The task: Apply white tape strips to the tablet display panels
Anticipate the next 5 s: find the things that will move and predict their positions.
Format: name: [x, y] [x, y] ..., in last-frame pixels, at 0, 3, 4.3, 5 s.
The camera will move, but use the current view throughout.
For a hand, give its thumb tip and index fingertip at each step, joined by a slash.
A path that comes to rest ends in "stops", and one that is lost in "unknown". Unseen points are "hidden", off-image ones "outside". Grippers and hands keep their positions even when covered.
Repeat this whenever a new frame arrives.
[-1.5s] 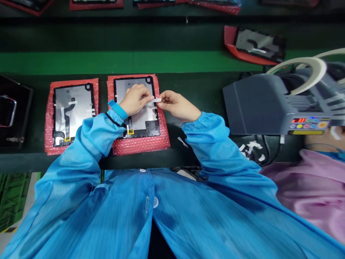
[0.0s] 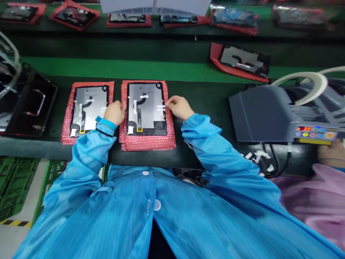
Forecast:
tablet display panel on red bubble wrap: [146, 109] [95, 101] stops
white tape strip: hidden [282, 151] [152, 104] [152, 102]
left hand: [122, 107]/[121, 109] [128, 96]/[125, 87] [145, 118]/[153, 107] [147, 112]/[151, 105]
right hand: [164, 105]/[167, 106] [296, 149]/[284, 154] [155, 102]/[154, 106] unknown

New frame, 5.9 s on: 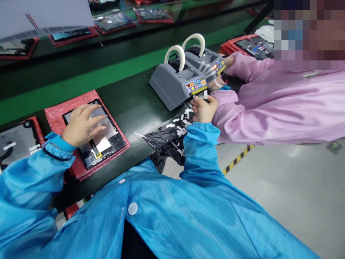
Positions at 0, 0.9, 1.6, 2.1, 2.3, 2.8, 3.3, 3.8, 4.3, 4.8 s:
tablet display panel on red bubble wrap: [96, 134] [96, 134] [96, 134] [96, 134] [96, 134] [96, 134] [96, 134] [96, 134] [93, 133] [36, 140]
white tape strip: [192, 100] [108, 119] [113, 124] [113, 125] [111, 125] [37, 152] stops
white tape strip: [205, 94] [104, 106] [113, 111] [113, 112] [113, 111] [109, 119] [108, 122] [107, 122] [36, 148] [36, 148]
left hand: [105, 126]/[107, 119] [104, 119]/[102, 123] [110, 124]/[108, 128] [110, 125]/[109, 129] [109, 125]/[107, 125] [105, 118]/[106, 121] [106, 121]/[107, 124] [103, 121]/[99, 120] [71, 145]/[71, 151] [8, 162]/[5, 166]
right hand: [195, 93]/[203, 97] [104, 120]/[114, 106] [112, 123]/[115, 112] [112, 125]/[116, 112] [112, 124]/[119, 112] [104, 121]/[111, 118] [111, 120]/[114, 121] [106, 122]/[117, 121] [100, 121]/[107, 118] [46, 121]/[57, 122]

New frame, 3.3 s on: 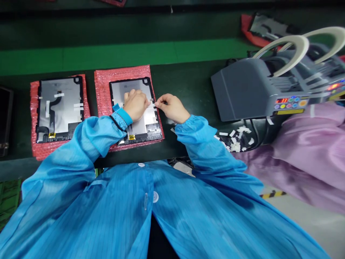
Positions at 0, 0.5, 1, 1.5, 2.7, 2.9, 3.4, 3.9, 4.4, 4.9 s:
tablet display panel on red bubble wrap: [135, 112] [135, 112] [134, 111] [84, 97] [61, 113] stops
white tape strip: [152, 105] [151, 105] [79, 105] stops
white tape strip: hidden hidden hidden hidden hidden [279, 117] [282, 117] [166, 107] [149, 96] [145, 99]
white tape strip: hidden hidden hidden hidden [280, 120] [303, 119] [333, 117] [184, 87] [162, 78] [155, 83]
left hand: [149, 102]/[146, 106] [145, 102]/[141, 99] [107, 114]/[105, 120] [55, 109]/[53, 112] [153, 115]/[149, 113] [160, 118]/[155, 115] [172, 117]/[167, 115] [164, 104]/[156, 110] [145, 95]/[141, 99] [142, 99]/[138, 103]
right hand: [153, 104]/[156, 106] [148, 104]/[159, 106] [144, 100]/[152, 99] [97, 81]/[104, 86] [292, 118]/[280, 126] [300, 116]/[288, 124] [278, 114]/[302, 119] [167, 105]/[184, 93] [149, 96]/[163, 84] [147, 98]/[156, 87]

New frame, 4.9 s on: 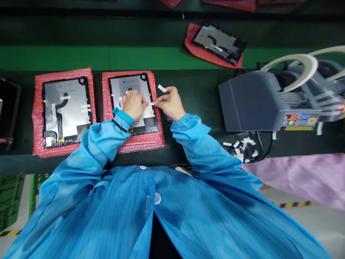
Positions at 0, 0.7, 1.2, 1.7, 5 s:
tablet display panel on red bubble wrap: [218, 44] [218, 44] [218, 44] [218, 44] [142, 75]
white tape strip: [162, 89] [155, 97] [152, 99] [150, 100] [81, 106]
left hand: [147, 103]/[144, 107] [145, 93]/[142, 96] [148, 96]/[144, 101] [145, 96]/[143, 100] [117, 91]/[121, 89]
right hand: [153, 103]/[163, 92] [153, 103]/[159, 98] [148, 98]/[156, 99] [151, 99]/[152, 101] [168, 78]/[173, 83]

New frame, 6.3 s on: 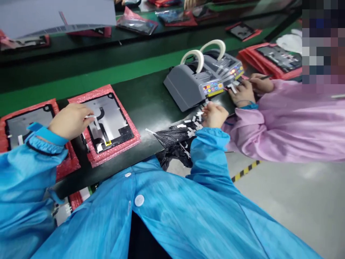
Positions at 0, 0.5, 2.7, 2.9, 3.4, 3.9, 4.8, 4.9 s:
white tape strip: [206, 103] [110, 106] [105, 110] stops
white tape strip: hidden hidden hidden [213, 100] [185, 105] [125, 113] [124, 116] [124, 116]
white tape strip: hidden hidden [230, 99] [227, 98] [208, 94] [135, 94] [131, 100] [131, 100]
left hand: [95, 115]/[96, 115] [104, 126]/[106, 117] [233, 176]/[226, 181] [161, 139]/[159, 141] [146, 118]/[144, 117] [124, 111]/[120, 117] [122, 116]/[120, 120] [122, 116]/[120, 121]
right hand: [214, 102]/[211, 108] [113, 105]/[117, 108] [222, 104]/[224, 106] [216, 101]/[223, 102] [185, 105]/[205, 100] [128, 112]/[136, 100] [125, 115]/[130, 105] [126, 116]/[130, 105]

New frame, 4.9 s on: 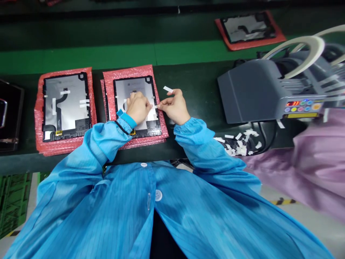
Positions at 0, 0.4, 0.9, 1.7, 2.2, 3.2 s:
tablet display panel on red bubble wrap: [137, 108] [137, 108] [137, 108] [137, 108] [135, 109] [94, 98]
white tape strip: [168, 89] [169, 88] [155, 101] [153, 104] stops
left hand: [151, 105]/[147, 110] [147, 103]/[145, 101] [148, 98]/[146, 103] [149, 101]/[146, 104] [107, 113]/[104, 112] [64, 100]/[72, 102]
right hand: [155, 106]/[164, 95] [156, 104]/[166, 95] [155, 103]/[161, 104] [155, 103]/[156, 106] [149, 103]/[157, 103] [108, 86]/[113, 73]

